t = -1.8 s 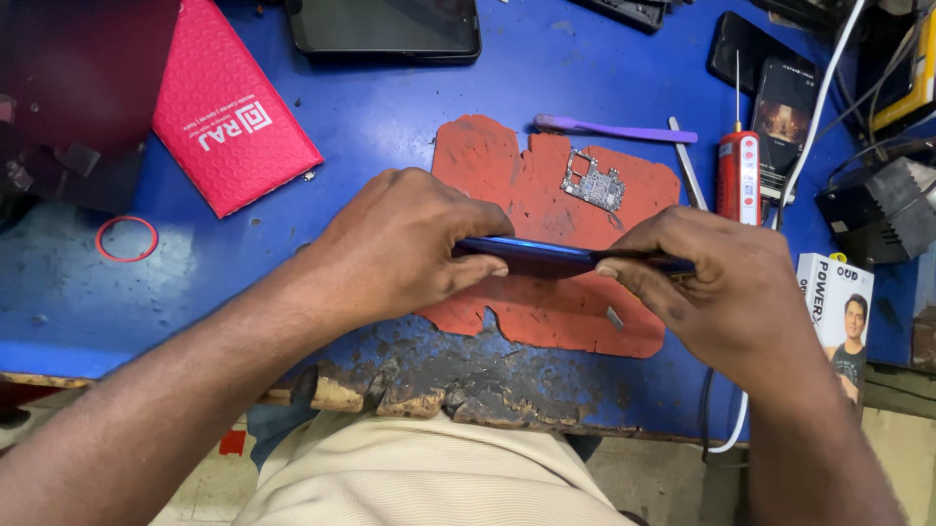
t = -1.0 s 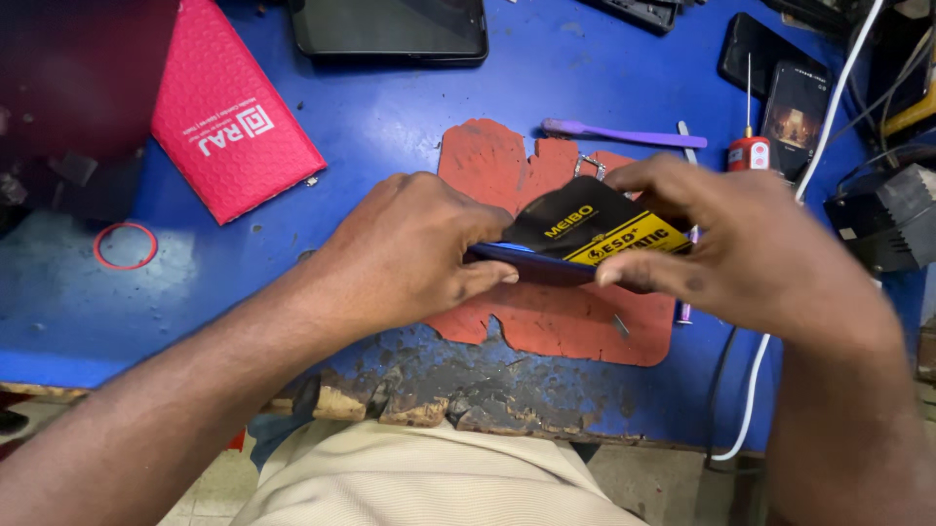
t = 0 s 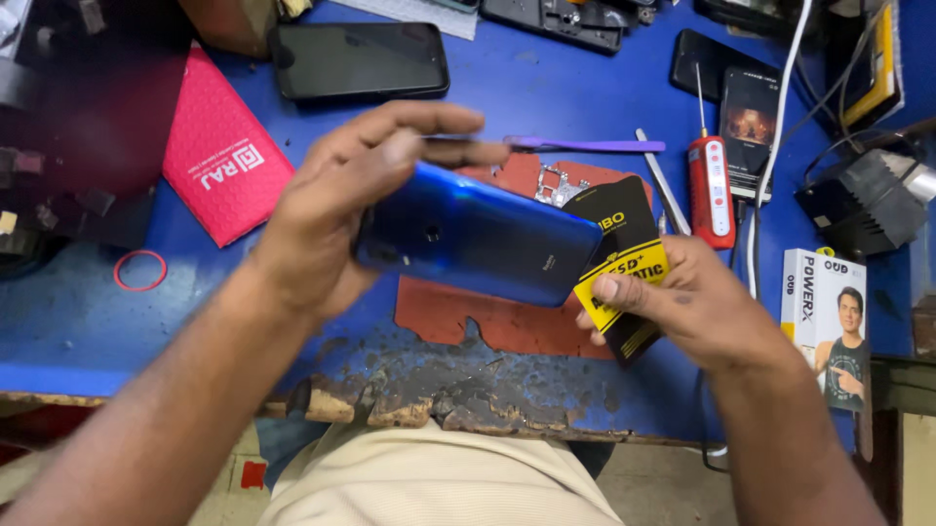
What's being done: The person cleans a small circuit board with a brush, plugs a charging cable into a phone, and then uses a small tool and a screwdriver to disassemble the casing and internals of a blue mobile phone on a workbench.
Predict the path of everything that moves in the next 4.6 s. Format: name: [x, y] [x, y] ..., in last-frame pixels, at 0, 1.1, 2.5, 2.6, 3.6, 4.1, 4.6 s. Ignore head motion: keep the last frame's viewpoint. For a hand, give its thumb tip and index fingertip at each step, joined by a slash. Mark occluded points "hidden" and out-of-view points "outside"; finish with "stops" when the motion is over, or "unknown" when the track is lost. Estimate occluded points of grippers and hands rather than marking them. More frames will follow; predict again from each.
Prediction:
blue smartphone: [480, 237] [440, 241] [427, 253] [445, 273] [461, 433] [477, 454] [471, 441]
black and yellow MEIBO screen protector card: [620, 266] [559, 299] [603, 304] [592, 314] [539, 390] [568, 381] [563, 404]
left hand: [436, 170]/[477, 131] [323, 146]/[402, 124] [269, 183]/[363, 159] [298, 193]/[396, 166] [419, 373]/[461, 352] [452, 396]/[471, 392] [450, 377]/[470, 375]
right hand: [601, 289]/[589, 291] [511, 319]/[505, 299] [558, 315]/[560, 273] [549, 321]/[553, 279] [502, 421]/[501, 394] [523, 398]/[527, 372] [526, 432]/[527, 406]

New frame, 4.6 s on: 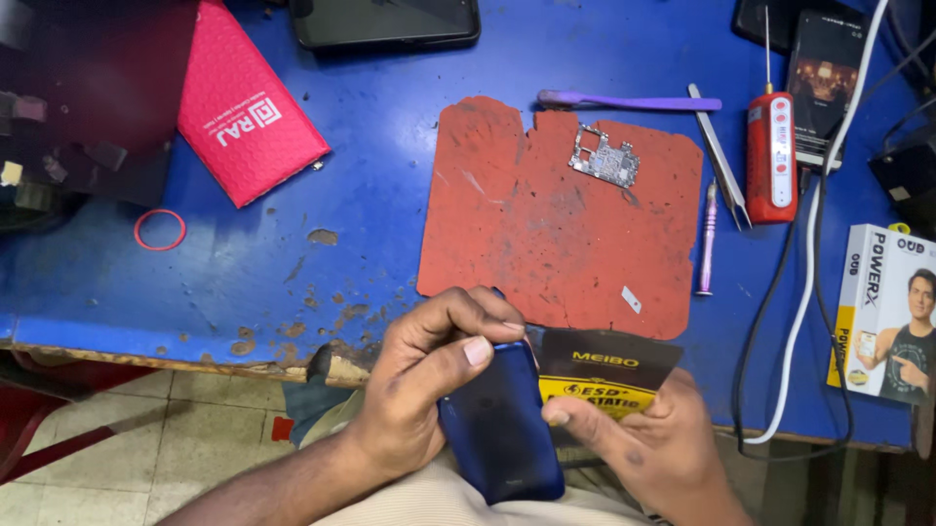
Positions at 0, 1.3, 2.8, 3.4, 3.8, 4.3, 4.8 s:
blue smartphone: [500, 419] [507, 432] [512, 431] [442, 332] [493, 400] [506, 434] [509, 439]
black and yellow MEIBO screen protector card: [600, 383] [619, 388] [770, 271] [599, 391] [583, 371] [610, 370] [610, 369]
left hand: [479, 352]/[501, 349] [499, 368]/[520, 370] [514, 379]/[539, 372] [348, 254]/[399, 233] [456, 332]/[493, 324] [493, 370]/[517, 372] [499, 385]/[520, 380]
right hand: [558, 410]/[560, 382] [565, 406]/[574, 372] [658, 279]/[679, 278] [574, 393]/[566, 366] [550, 378]/[546, 352] [559, 387]/[557, 358] [553, 375]/[567, 369]

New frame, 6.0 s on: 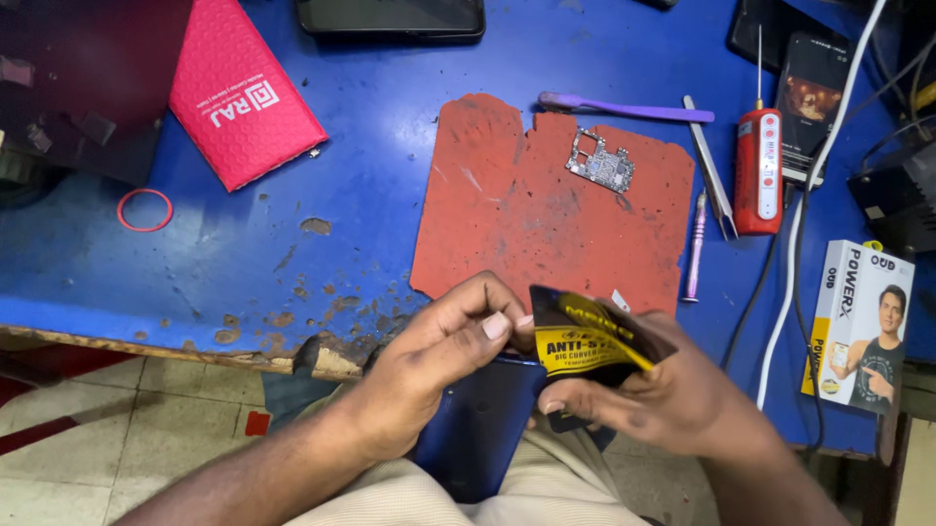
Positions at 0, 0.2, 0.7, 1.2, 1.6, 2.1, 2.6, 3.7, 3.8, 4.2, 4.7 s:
blue smartphone: [483, 427] [471, 422] [484, 422] [509, 442] [500, 424] [505, 429] [511, 401] [522, 404] [514, 402] [507, 397] [505, 389]
black and yellow MEIBO screen protector card: [588, 348] [569, 381] [602, 371] [596, 386] [587, 342] [574, 371] [554, 297] [528, 310] [534, 313] [597, 283] [597, 237]
left hand: [499, 323]/[520, 333] [483, 315]/[510, 319] [491, 318]/[531, 323] [525, 338]/[554, 359] [484, 318]/[552, 330] [484, 318]/[548, 354] [478, 302]/[567, 352] [489, 339]/[567, 384] [476, 322]/[562, 369] [458, 310]/[544, 329] [519, 350]/[522, 303]
right hand: [553, 409]/[537, 350] [528, 439]/[520, 343] [573, 381]/[565, 348] [564, 394]/[557, 368] [576, 379]/[566, 346] [566, 386]/[571, 365] [544, 331]/[529, 306] [540, 332]/[554, 322] [537, 340]/[556, 325] [583, 340]/[567, 316] [566, 299]/[554, 284]

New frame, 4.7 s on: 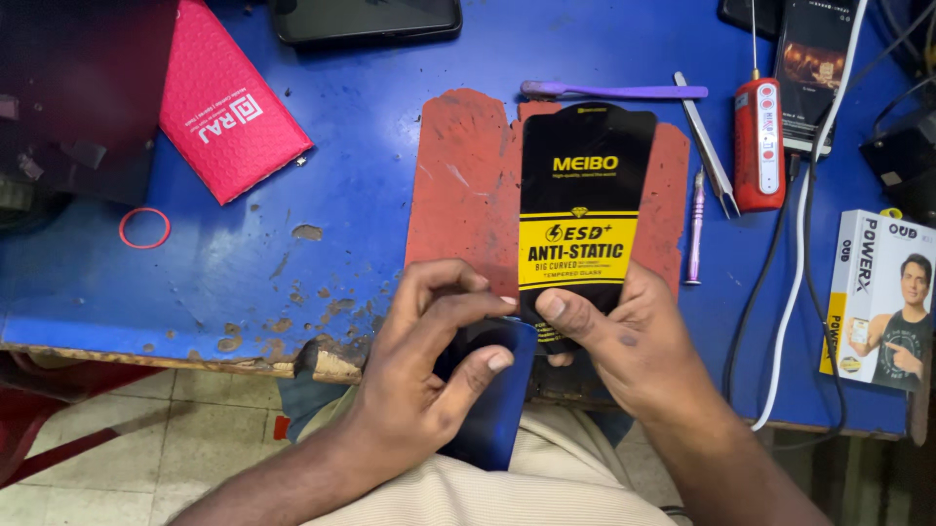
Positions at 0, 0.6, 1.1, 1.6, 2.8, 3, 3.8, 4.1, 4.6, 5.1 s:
blue smartphone: [490, 394] [477, 400] [480, 395] [482, 393] [479, 382] [482, 380] [476, 291] [471, 277] stops
blue phone back cover: hidden hidden hidden hidden [457, 387] [459, 390] [455, 330] [449, 319] [444, 315] [430, 306]
black and yellow MEIBO screen protector card: [582, 234] [593, 232] [611, 252] [620, 282] [588, 317] [595, 314] [662, 250] [659, 254] [651, 228] [617, 215]
left hand: [504, 354]/[503, 307] [481, 377]/[478, 324] [467, 367]/[464, 327] [466, 364]/[460, 328] [486, 341]/[448, 318] [477, 340]/[452, 317] [430, 234]/[431, 218] [384, 209]/[405, 189] [380, 206]/[401, 183] [363, 209]/[391, 181]
right hand: [553, 299]/[543, 283] [543, 291]/[535, 284] [557, 333]/[565, 294] [552, 331]/[550, 315] [544, 363]/[545, 335] [547, 364]/[553, 334] [607, 311]/[625, 277] [607, 315]/[629, 268] [612, 287]/[641, 234] [617, 273]/[652, 194]

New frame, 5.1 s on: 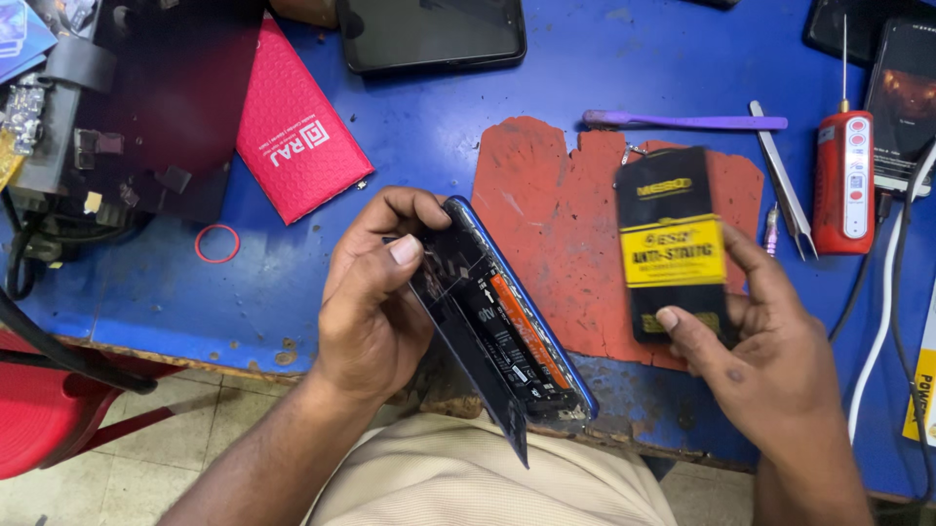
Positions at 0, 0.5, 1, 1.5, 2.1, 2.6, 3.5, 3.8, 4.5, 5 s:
blue smartphone: [509, 314] [508, 306] [530, 263] [563, 266] [553, 254] [558, 260] [569, 253] [570, 246] [557, 258] [558, 248]
blue phone back cover: [465, 348] [465, 345] [529, 322] [566, 266] [553, 300] [527, 318] [514, 326] [514, 321] [511, 338] [516, 332]
black and yellow MEIBO screen protector card: [673, 248] [663, 223] stops
metal tweezers: [782, 181] [782, 181] [782, 181] [782, 181] [782, 181] [782, 181] [782, 181] [782, 181] [802, 185] [875, 317]
red electric glue remover tool: [844, 183] [844, 183] [844, 183] [844, 183] [844, 183] [844, 183] [844, 183] [844, 183] [844, 155] [755, 130]
left hand: [405, 249]/[435, 218] [390, 241]/[429, 213] [441, 241]/[453, 200] [485, 296]/[498, 205] [482, 285]/[485, 226] [472, 292]/[481, 236] [444, 312]/[485, 225] [437, 319]/[485, 222] [427, 322]/[485, 220] [431, 322]/[486, 209]
right hand: [668, 315]/[714, 231] [658, 371]/[689, 338] [547, 369]/[583, 323] [612, 332]/[628, 290] [593, 351]/[619, 321] [582, 356]/[606, 341] [565, 369]/[560, 358] [582, 404]/[573, 364] [843, 257]/[845, 226] [851, 332]/[855, 309]

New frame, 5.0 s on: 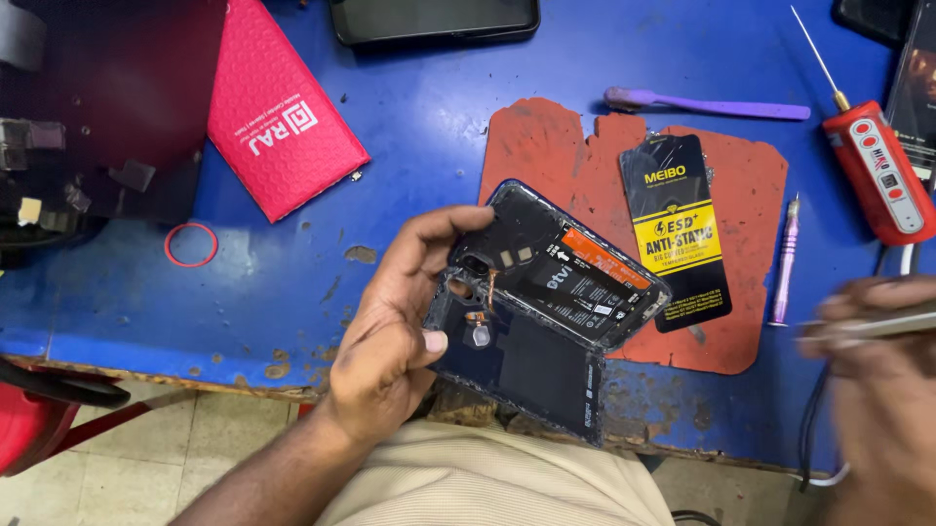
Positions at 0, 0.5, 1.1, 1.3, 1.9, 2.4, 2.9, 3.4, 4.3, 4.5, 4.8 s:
blue smartphone: [567, 266] [556, 260] [567, 247] [566, 249] [566, 254] [563, 254] [561, 257] [560, 260] [553, 261] [554, 265] [553, 282]
blue phone back cover: [519, 359] [514, 356] [508, 341] [507, 343] [505, 349] [486, 335] [485, 343] [484, 339] [519, 357] [517, 357] [537, 372]
metal tweezers: [877, 327] [679, 354] [628, 359] [623, 358] [632, 355] [565, 427] [562, 431] [538, 444] [844, 416] [628, 502] [619, 511]
left hand: [425, 352]/[484, 216] [430, 346]/[488, 202] [442, 333]/[494, 185] [449, 328]/[494, 186] [450, 330]/[492, 189] [456, 321]/[493, 187] [456, 315]/[492, 189] [457, 317]/[490, 189] [449, 332]/[493, 188] [444, 332]/[488, 190] [431, 275]/[473, 187]
right hand: [851, 341]/[856, 318] [578, 340]/[595, 324] [533, 332]/[552, 325] [529, 334]/[548, 325] [536, 339]/[554, 327] [508, 365]/[522, 353] [506, 367]/[532, 352] [494, 369]/[510, 358] [719, 352]/[716, 334] [586, 420]/[615, 359] [631, 406]/[612, 364]

